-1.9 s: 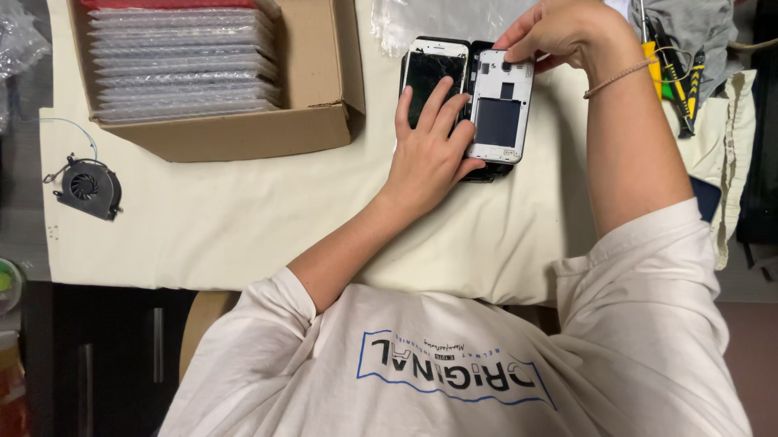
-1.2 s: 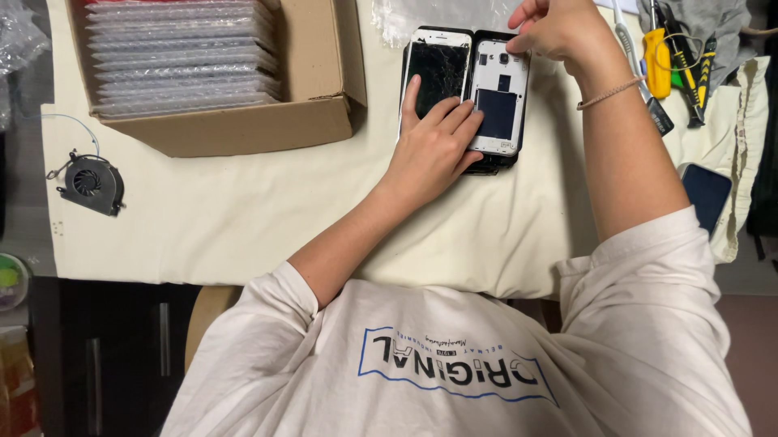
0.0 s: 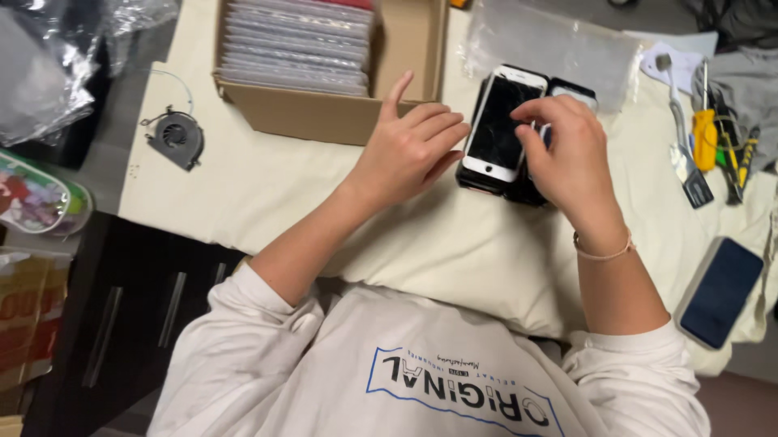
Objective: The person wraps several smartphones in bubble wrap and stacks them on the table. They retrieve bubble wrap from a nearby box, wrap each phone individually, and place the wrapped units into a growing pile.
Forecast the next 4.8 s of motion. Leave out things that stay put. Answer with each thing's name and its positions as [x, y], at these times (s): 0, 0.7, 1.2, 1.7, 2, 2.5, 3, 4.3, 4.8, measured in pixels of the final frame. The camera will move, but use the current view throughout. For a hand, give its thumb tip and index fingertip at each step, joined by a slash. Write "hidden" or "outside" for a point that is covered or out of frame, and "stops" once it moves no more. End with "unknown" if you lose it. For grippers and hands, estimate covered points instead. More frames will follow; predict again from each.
clear bubble wrap pouch: hidden outside outside outside [429, 18] [488, 213] [486, 228] [494, 228] [497, 212]
cracked phone screen with silver back: hidden hidden outside outside [432, 44] [486, 210] [483, 224] [489, 224] [496, 210]
left hand: [467, 147]/[464, 130] outside outside unknown
right hand: [524, 128]/[514, 118] outside outside outside [541, 26]/[543, 15] [556, 232]/[559, 227] [538, 248]/[545, 239] [504, 230]/[513, 220] [506, 225]/[507, 226]

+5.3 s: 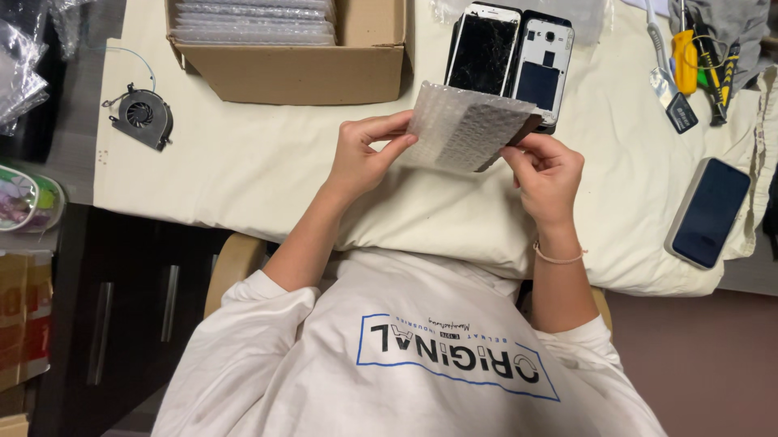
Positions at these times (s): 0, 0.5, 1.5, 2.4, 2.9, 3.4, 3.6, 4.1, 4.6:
clear bubble wrap pouch: [468, 127] [446, 121] [387, 70] outside outside outside outside outside outside
cracked phone screen with silver back: [489, 138] [531, 137] [474, 181] [474, 174] stops
left hand: [415, 137]/[414, 110] [396, 130]/[392, 102] [360, 113]/[343, 87] [401, 40]/[402, 29] outside outside outside outside [441, 147]/[433, 153]
right hand: [507, 148]/[512, 140] [546, 151]/[554, 144] [465, 195]/[462, 198] [594, 56]/[609, 46] outside outside outside outside [542, 181]/[544, 167]

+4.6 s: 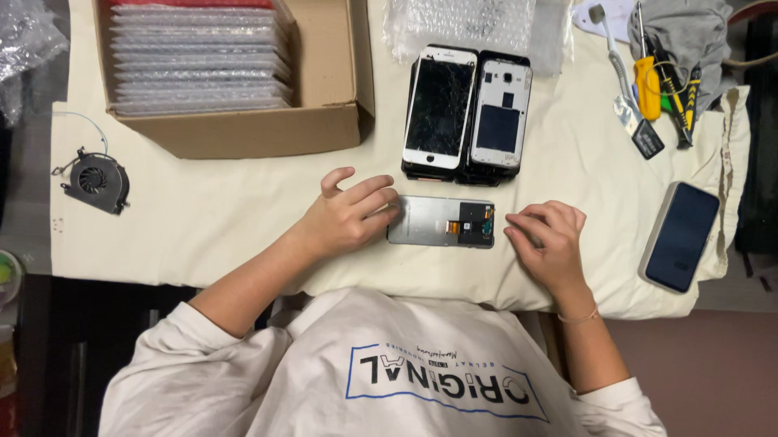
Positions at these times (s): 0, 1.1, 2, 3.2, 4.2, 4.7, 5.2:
cracked phone screen with silver back: [441, 222] [440, 231] [504, 134] [438, 105] [429, 125] stops
left hand: [399, 208]/[391, 213] [401, 263]/[413, 216] [451, 221]/[448, 170] [442, 177]/[409, 94] [132, 24]/[130, 5] outside unknown
right hand: [508, 226]/[509, 213] [433, 256]/[438, 236] [512, 138]/[518, 125] [476, 90]/[490, 67] [304, 24]/[287, 2] outside outside

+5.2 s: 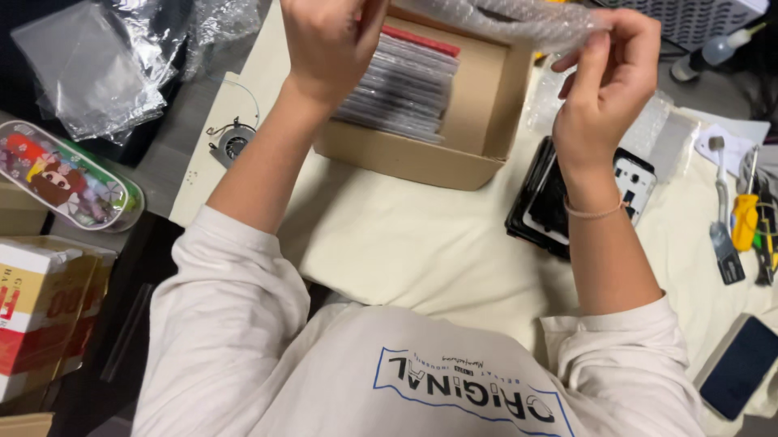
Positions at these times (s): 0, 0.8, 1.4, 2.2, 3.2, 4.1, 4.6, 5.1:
clear bubble wrap pouch: [504, 17] [539, 268] [535, 275] [520, 278] [521, 278] [482, 249] [481, 246] [498, 239]
black phone screen with orange cable: [501, 17] [544, 272] [533, 278] [499, 277] [547, 278] [747, 361] [604, 324] [573, 317]
right hand: [607, 32]/[597, 31] [615, 297]/[612, 290] [593, 302]/[595, 293] [512, 288]/[507, 286] [577, 297]/[584, 291] [750, 371]/outside [651, 335]/[629, 313] [631, 336]/[643, 327]

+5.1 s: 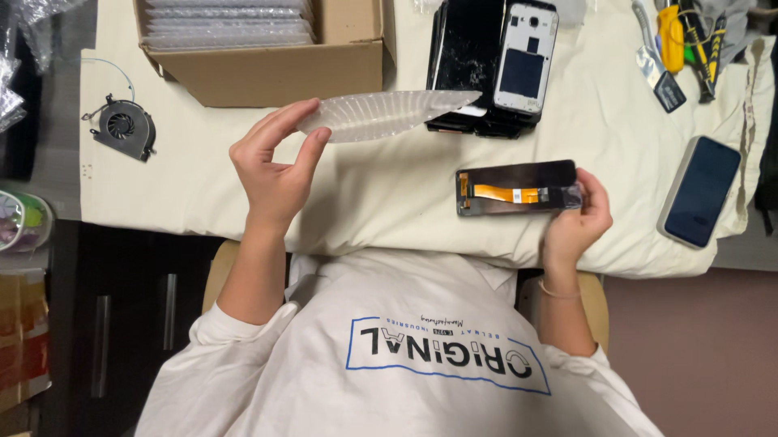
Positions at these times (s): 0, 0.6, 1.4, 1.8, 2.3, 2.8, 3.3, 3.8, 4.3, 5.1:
clear bubble wrap pouch: [387, 114] [469, 82] outside outside outside stops
black phone screen with orange cable: [517, 188] [489, 196] [489, 196] [489, 196] [489, 196] [489, 190] [484, 166] [493, 105] [543, 51] [449, 37]
left hand: [327, 124]/[314, 104] [401, 86]/[395, 53] outside outside outside [440, 221]/[440, 161] [419, 183]/[419, 125] [420, 107]/[426, 103] [473, 128]/[476, 119] [439, 102]/[406, 110]
right hand: [572, 184]/[580, 170] [525, 127]/[567, 85] outside outside [596, 25]/[603, 13] [532, 176]/[542, 165] [536, 167]/[552, 151] [560, 117]/[589, 89] outside outside

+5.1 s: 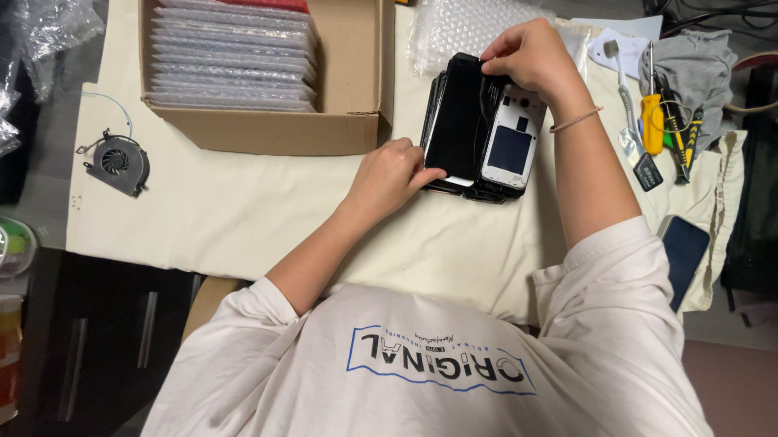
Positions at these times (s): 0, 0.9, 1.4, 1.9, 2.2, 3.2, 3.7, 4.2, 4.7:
black phone screen with orange cable: [458, 118] [436, 136] stops
red bubble wrap pouch: [261, 5] [261, 5] outside outside outside [450, 162] [438, 181] [435, 186] [434, 192]
left hand: [444, 172]/[411, 173] [232, 15]/[228, 3] outside outside outside [376, 220]/[436, 162] [404, 209]/[417, 148] [401, 207]/[418, 158] [406, 224]/[423, 160]
right hand: [483, 69]/[483, 64] outside outside outside outside [440, 218]/[443, 211] [529, 209]/[537, 203] [491, 199]/[490, 194] [479, 199]/[479, 193]

